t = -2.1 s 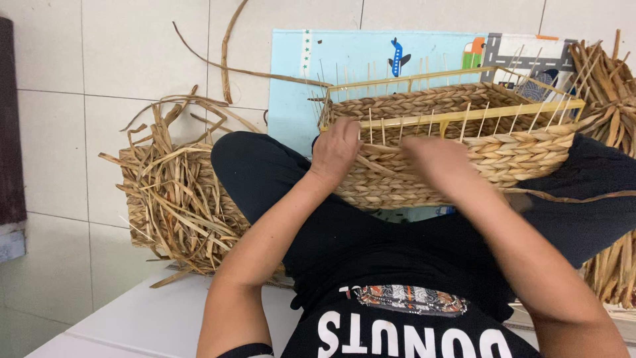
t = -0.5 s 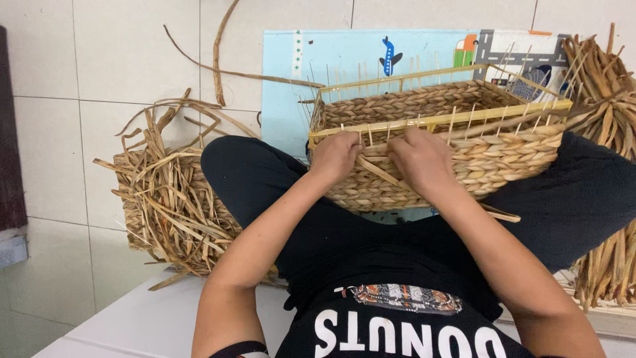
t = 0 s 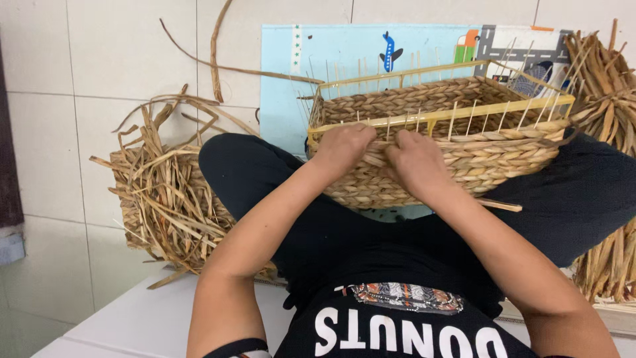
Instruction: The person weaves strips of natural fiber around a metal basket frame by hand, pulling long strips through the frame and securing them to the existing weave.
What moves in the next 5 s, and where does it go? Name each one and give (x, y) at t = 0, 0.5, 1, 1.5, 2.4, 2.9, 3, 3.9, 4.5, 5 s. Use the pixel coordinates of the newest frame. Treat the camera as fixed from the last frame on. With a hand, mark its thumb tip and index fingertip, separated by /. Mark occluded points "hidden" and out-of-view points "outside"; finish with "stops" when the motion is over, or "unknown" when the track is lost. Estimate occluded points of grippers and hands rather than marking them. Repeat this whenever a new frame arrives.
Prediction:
woven basket with yellow metal frame: (437, 137) (438, 140) (422, 139) (405, 138) (373, 151) (369, 154) (370, 153) (364, 154) (366, 159) (366, 159)
long dried fiber strip with a brown end: hidden hidden hidden hidden hidden hidden hidden (153, 165) (214, 207) (343, 128)
long tan dried fiber strip: (487, 141) (460, 133) (466, 145) (447, 136) (437, 137) (436, 144) (436, 144) (429, 143) (441, 148) (441, 148)
left hand: (373, 142)/(367, 139) (370, 143)/(365, 144) (369, 146)/(365, 143) (343, 132)/(343, 127) (158, 164)/(157, 161) (175, 189)/(166, 182) (179, 191)/(175, 186) (173, 178)/(167, 178) (269, 190)/(258, 176) (190, 199)/(191, 194)
right hand: (384, 172)/(395, 159) (379, 154)/(379, 147) (377, 157)/(377, 155) (436, 134)/(442, 140) (378, 146)/(386, 142) (368, 168)/(368, 157) (366, 170)/(366, 158) (357, 172)/(356, 160) (286, 186)/(276, 175) unknown

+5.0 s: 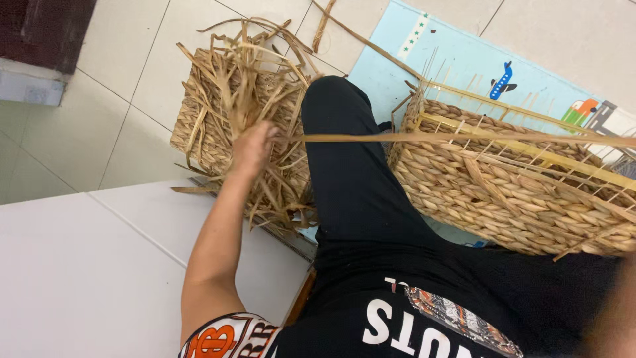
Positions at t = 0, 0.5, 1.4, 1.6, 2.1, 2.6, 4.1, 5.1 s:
woven basket with yellow metal frame: (512, 173) (512, 173) (535, 196) (532, 197) (534, 200) (533, 204) (527, 201) (529, 197)
long dried fiber strip with a brown end: (457, 137) (567, 178) (582, 265) (566, 262) (569, 278) (493, 244) (602, 256) (580, 274)
long tan dried fiber strip: (561, 184) (561, 184) (561, 184) (561, 184) (581, 226) (597, 287) (606, 300) (495, 215)
left hand: (276, 132)/(279, 128) (388, 133)/(383, 118) (453, 165)/(453, 163) (457, 160)/(453, 160) (458, 165)/(463, 162) (463, 167)/(463, 163) (466, 179)/(468, 175) (474, 178)/(469, 174)

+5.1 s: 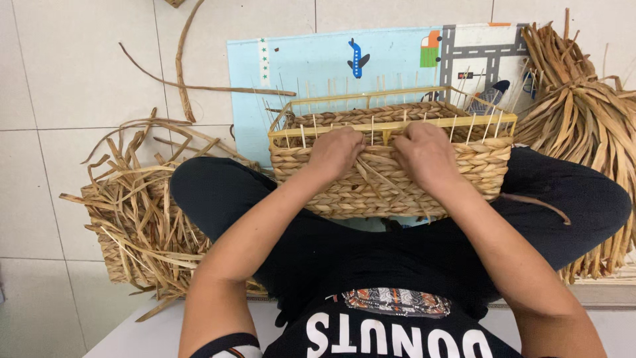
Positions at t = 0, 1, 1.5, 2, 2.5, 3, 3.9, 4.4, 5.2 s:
woven basket with yellow metal frame: (393, 152) (391, 154) (396, 152) (390, 151) (389, 150) (387, 152) (391, 152) (387, 149) (396, 166)
long dried fiber strip with a brown end: (477, 186) (439, 171) (434, 103) (443, 116) (441, 159) (450, 181) (495, 192) (503, 186) (422, 115)
long tan dried fiber strip: (383, 179) (440, 206) (474, 223) (442, 231) (440, 233) (425, 222) (466, 195) (406, 239) (427, 219)
left hand: (362, 152)/(357, 150) (372, 153)/(372, 151) (370, 147)/(372, 143) (368, 147)/(369, 147) (373, 146)/(369, 147) (372, 147)/(372, 141) (380, 142)/(374, 143) (374, 141)/(377, 139) (376, 151)/(375, 144)
right hand: (397, 153)/(399, 139) (402, 157)/(404, 152) (376, 157)/(373, 160) (397, 152)/(396, 139) (461, 172)/(485, 152) (400, 169)/(405, 161) (386, 165)/(393, 153) (388, 146)/(387, 144) (382, 148)/(377, 144)

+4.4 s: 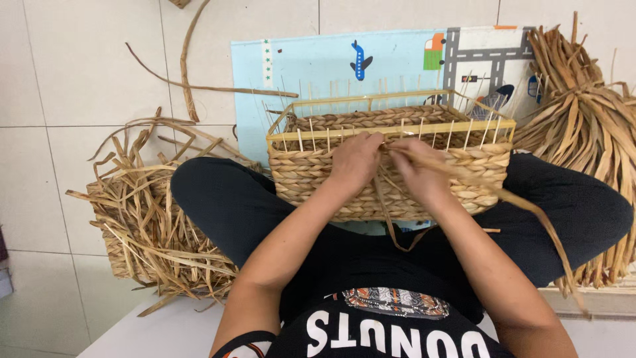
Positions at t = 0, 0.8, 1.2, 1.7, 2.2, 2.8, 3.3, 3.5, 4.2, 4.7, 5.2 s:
woven basket with yellow metal frame: (391, 156) (399, 173) (396, 168) (393, 163) (391, 164) (388, 164) (371, 158) (373, 159) (379, 162) (382, 162) (382, 157)
long dried fiber strip with a brown end: (507, 197) (427, 122) (375, 120) (388, 200) (393, 207) (394, 212) (380, 196) (378, 192) (466, 119) (503, 185) (477, 167)
long tan dried fiber strip: (407, 247) (430, 227) (433, 223) (436, 220) (438, 218) (440, 221) hidden hidden hidden hidden hidden
left hand: (378, 148)/(381, 145) (380, 158)/(379, 151) (377, 161)/(374, 157) (375, 162)/(376, 157) (376, 152)/(364, 149) (386, 162)/(385, 161) (362, 162)/(357, 153) (348, 155)/(339, 151) (406, 129)/(402, 85) (369, 153)/(371, 151) (379, 157)/(384, 151)
right hand: (392, 154)/(391, 151) (386, 154)/(381, 150) (396, 140)/(399, 141) (440, 128)/(443, 125) (436, 134)/(437, 132) (545, 92)/(543, 88) (479, 155)/(491, 147) (479, 159)/(496, 147) (371, 162)/(374, 147) (439, 161)/(421, 166) (411, 186)/(405, 182)

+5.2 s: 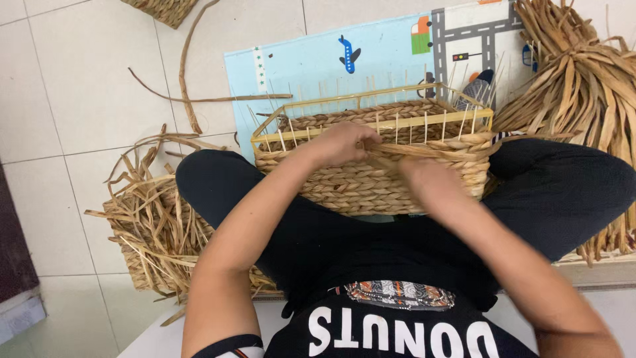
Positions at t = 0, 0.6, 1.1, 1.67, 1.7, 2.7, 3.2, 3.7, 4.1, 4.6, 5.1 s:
woven basket with yellow metal frame: (373, 151) (372, 153) (371, 152) (371, 151) (371, 151) (365, 150) (367, 151) (363, 151) (366, 150) (361, 151) (359, 152)
long dried fiber strip with a brown end: (467, 151) (448, 110) (405, 209) (400, 186) (400, 186) (444, 144) (446, 165) (436, 183) (423, 175) (438, 150) (409, 96)
left hand: (370, 151)/(374, 145) (370, 153)/(369, 147) (374, 145)/(372, 146) (375, 149)/(374, 150) (374, 148)/(373, 150) (382, 152)/(384, 150) (378, 151)/(377, 148) (379, 148)/(380, 148) (388, 144)/(381, 146) (387, 154)/(389, 151) (388, 150)/(390, 145)
right hand: (404, 177)/(397, 174) (389, 144)/(391, 153) (386, 163)/(381, 154) (398, 151)/(394, 136) (396, 152)/(392, 139) (429, 151)/(435, 152) (387, 149)/(389, 148) (501, 116)/(500, 110) (424, 162)/(432, 159) (413, 155)/(424, 162) (402, 150)/(397, 148)

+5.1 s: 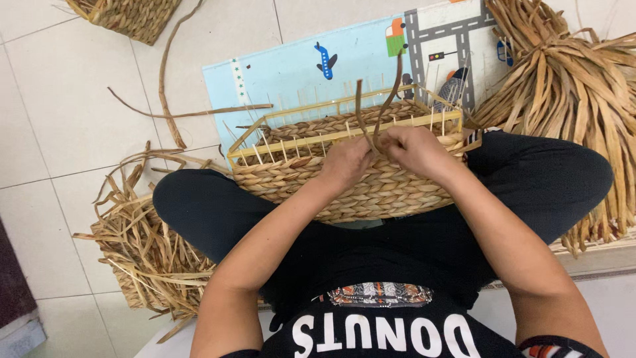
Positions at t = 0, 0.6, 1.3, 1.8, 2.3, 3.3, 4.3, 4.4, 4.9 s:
long dried fiber strip with a brown end: (393, 97) (399, 109) (411, 165) (438, 145) (451, 138) (432, 139) (429, 188) (425, 187) (423, 125)
left hand: (375, 152)/(377, 147) (385, 149)/(380, 147) (387, 144)/(384, 148) (386, 143)/(384, 136) (389, 150)/(393, 144) (392, 152)/(390, 150) (394, 138)/(392, 133) (394, 139)/(396, 134) (402, 141)/(401, 138)
right hand: (390, 151)/(385, 149) (405, 147)/(402, 133) (440, 174)/(433, 168) (477, 146)/(476, 139) (411, 154)/(410, 149) (408, 143)/(400, 135) (453, 148)/(455, 147) (443, 150)/(450, 140) (441, 119)/(439, 115)

